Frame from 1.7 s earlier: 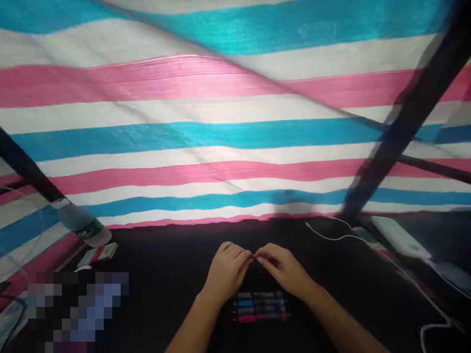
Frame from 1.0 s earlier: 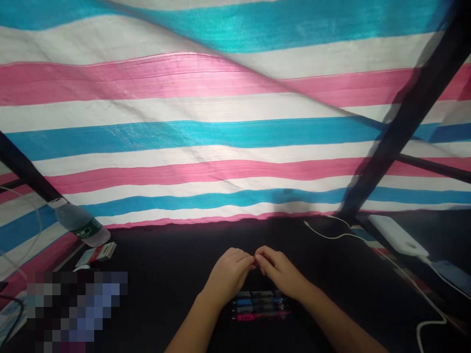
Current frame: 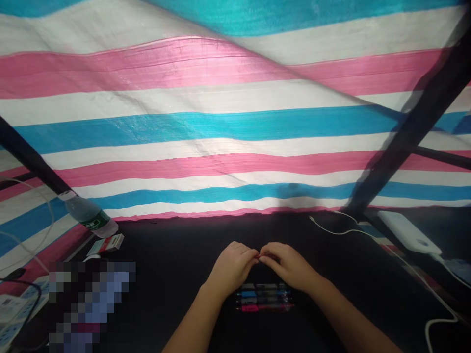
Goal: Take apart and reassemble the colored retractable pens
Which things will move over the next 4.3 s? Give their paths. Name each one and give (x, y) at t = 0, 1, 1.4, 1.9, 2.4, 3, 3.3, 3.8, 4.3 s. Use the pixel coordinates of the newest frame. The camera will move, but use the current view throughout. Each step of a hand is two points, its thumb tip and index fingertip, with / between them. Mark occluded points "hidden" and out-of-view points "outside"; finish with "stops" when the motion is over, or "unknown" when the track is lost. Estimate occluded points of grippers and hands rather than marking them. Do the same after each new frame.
red retractable pen: (258, 257) (260, 257) (259, 258) (259, 271) (260, 280) (253, 235) stops
black retractable pen: (262, 286) (262, 286) (262, 286) (262, 286) (260, 287) (253, 240) stops
blue retractable pen: (262, 293) (262, 293) (262, 293) (262, 293) (260, 294) (253, 244) stops
black retractable pen: (263, 300) (263, 300) (263, 300) (263, 300) (260, 301) (253, 247) stops
pink retractable pen: (264, 308) (264, 308) (264, 308) (264, 308) (261, 309) (254, 251) stops
left hand: (258, 260)/(260, 258) (259, 262)/(262, 262) (257, 260)/(260, 260) (256, 274)/(254, 273) (258, 312)/(261, 271) (253, 253)/(253, 236) (254, 253)/(253, 235) (257, 255)/(254, 234) (246, 244)/(249, 236)
right hand: (261, 257)/(264, 265) (261, 254)/(268, 271) (261, 263)/(262, 263) (261, 273)/(266, 278) (270, 318)/(256, 273) (260, 253)/(251, 237) (259, 251)/(251, 235) (261, 255)/(256, 233) (260, 247)/(255, 231)

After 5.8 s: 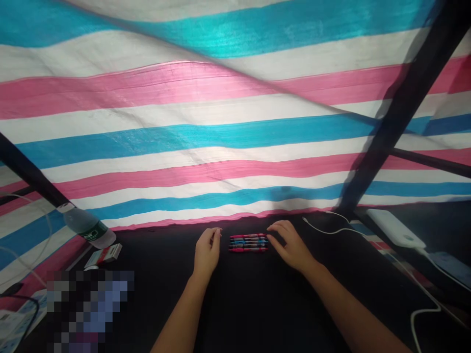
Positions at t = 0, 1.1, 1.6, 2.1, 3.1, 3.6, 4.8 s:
left hand: (219, 231)/(223, 231) (244, 257)/(246, 248) (246, 256)/(248, 251) (249, 260)/(247, 249) (251, 260)/(251, 261) (245, 259)/(248, 267) (247, 241)/(247, 248)
right hand: (271, 235)/(266, 232) (265, 243)/(267, 250) (259, 251)/(260, 265) (257, 254)/(257, 266) (259, 257)/(254, 258) (258, 255)/(253, 256) (260, 245)/(255, 244)

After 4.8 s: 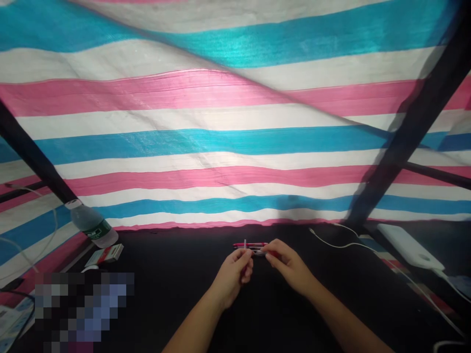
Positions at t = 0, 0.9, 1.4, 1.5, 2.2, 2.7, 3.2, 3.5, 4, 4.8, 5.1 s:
left hand: (253, 250)/(253, 257) (259, 260)/(258, 260) (261, 257)/(258, 261) (255, 251)/(255, 260) (250, 248)/(252, 254) (254, 251)/(254, 257) (255, 251)/(255, 257) (255, 252)/(254, 258) (256, 256)/(257, 259) (253, 252)/(253, 254) (251, 253)/(248, 252)
right hand: (267, 255)/(261, 253) (273, 250)/(270, 249) (262, 261)/(263, 268) (266, 252)/(267, 263) (272, 245)/(269, 255) (265, 252)/(264, 265) (265, 252)/(264, 265) (264, 253)/(263, 266) (269, 248)/(263, 257) (275, 243)/(271, 246) (263, 258)/(260, 257)

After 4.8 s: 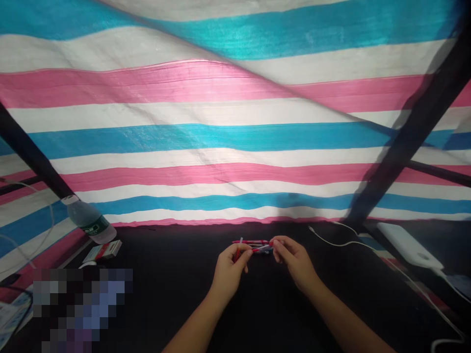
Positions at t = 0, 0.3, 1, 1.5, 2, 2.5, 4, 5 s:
pink retractable pen: (262, 248) (257, 253) (252, 249) (249, 259) (253, 260) (253, 263) (257, 263) (254, 260)
left hand: (252, 250)/(252, 252) (250, 251)/(247, 249) (253, 256)/(254, 250) (258, 264)/(251, 252) (253, 256)/(253, 254) (231, 238)/(229, 235) (238, 238)/(241, 243) (247, 245)/(251, 249)
right hand: (274, 241)/(270, 244) (262, 256)/(259, 255) (273, 249)/(276, 250) (257, 267)/(259, 274) (253, 275)/(255, 281) (254, 272)/(253, 276) (258, 265)/(255, 274) (257, 266)/(261, 280)

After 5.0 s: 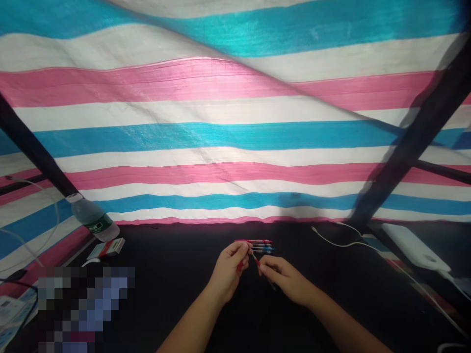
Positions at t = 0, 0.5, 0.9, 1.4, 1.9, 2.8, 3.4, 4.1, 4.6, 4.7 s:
pink retractable pen: (256, 260) (257, 261) (255, 263) (254, 260) (252, 260) (260, 260) (252, 244) (254, 247) stops
left hand: (249, 244)/(253, 248) (251, 249)/(255, 245) (240, 242)/(238, 234) (244, 245)/(243, 237) (250, 251)/(245, 236) (259, 255)/(259, 254) (237, 236)/(236, 234) (241, 238)/(241, 236) (247, 242)/(247, 239) (247, 243)/(247, 240)
right hand: (259, 266)/(263, 279) (259, 263)/(262, 276) (258, 268)/(260, 281) (257, 268)/(262, 281) (260, 273)/(267, 282) (260, 268)/(271, 263) (264, 254)/(255, 250) (260, 260)/(253, 252) (267, 255)/(262, 252) (268, 255)/(262, 250)

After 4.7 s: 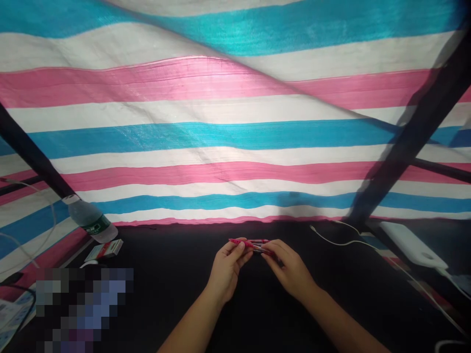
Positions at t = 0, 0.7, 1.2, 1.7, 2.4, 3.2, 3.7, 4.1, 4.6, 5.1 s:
pink retractable pen: (254, 247) (257, 248) (259, 251) (259, 251) (260, 252) (259, 252) (264, 248) (303, 245) (301, 245) (287, 255)
left hand: (245, 243)/(245, 240) (248, 245)/(251, 243) (248, 245)/(250, 243) (251, 248)/(252, 245) (252, 249)/(254, 246) (254, 250)/(255, 248) (257, 257)/(256, 249) (262, 279)/(270, 277) (263, 282)/(269, 281) (264, 263)/(269, 259)
right hand: (266, 255)/(260, 250) (266, 255)/(260, 249) (263, 258)/(262, 250) (263, 253)/(262, 261) (263, 256)/(262, 261) (261, 257)/(258, 262) (284, 238)/(273, 242) (326, 223)/(325, 244) (322, 227)/(325, 247) (317, 230)/(308, 256)

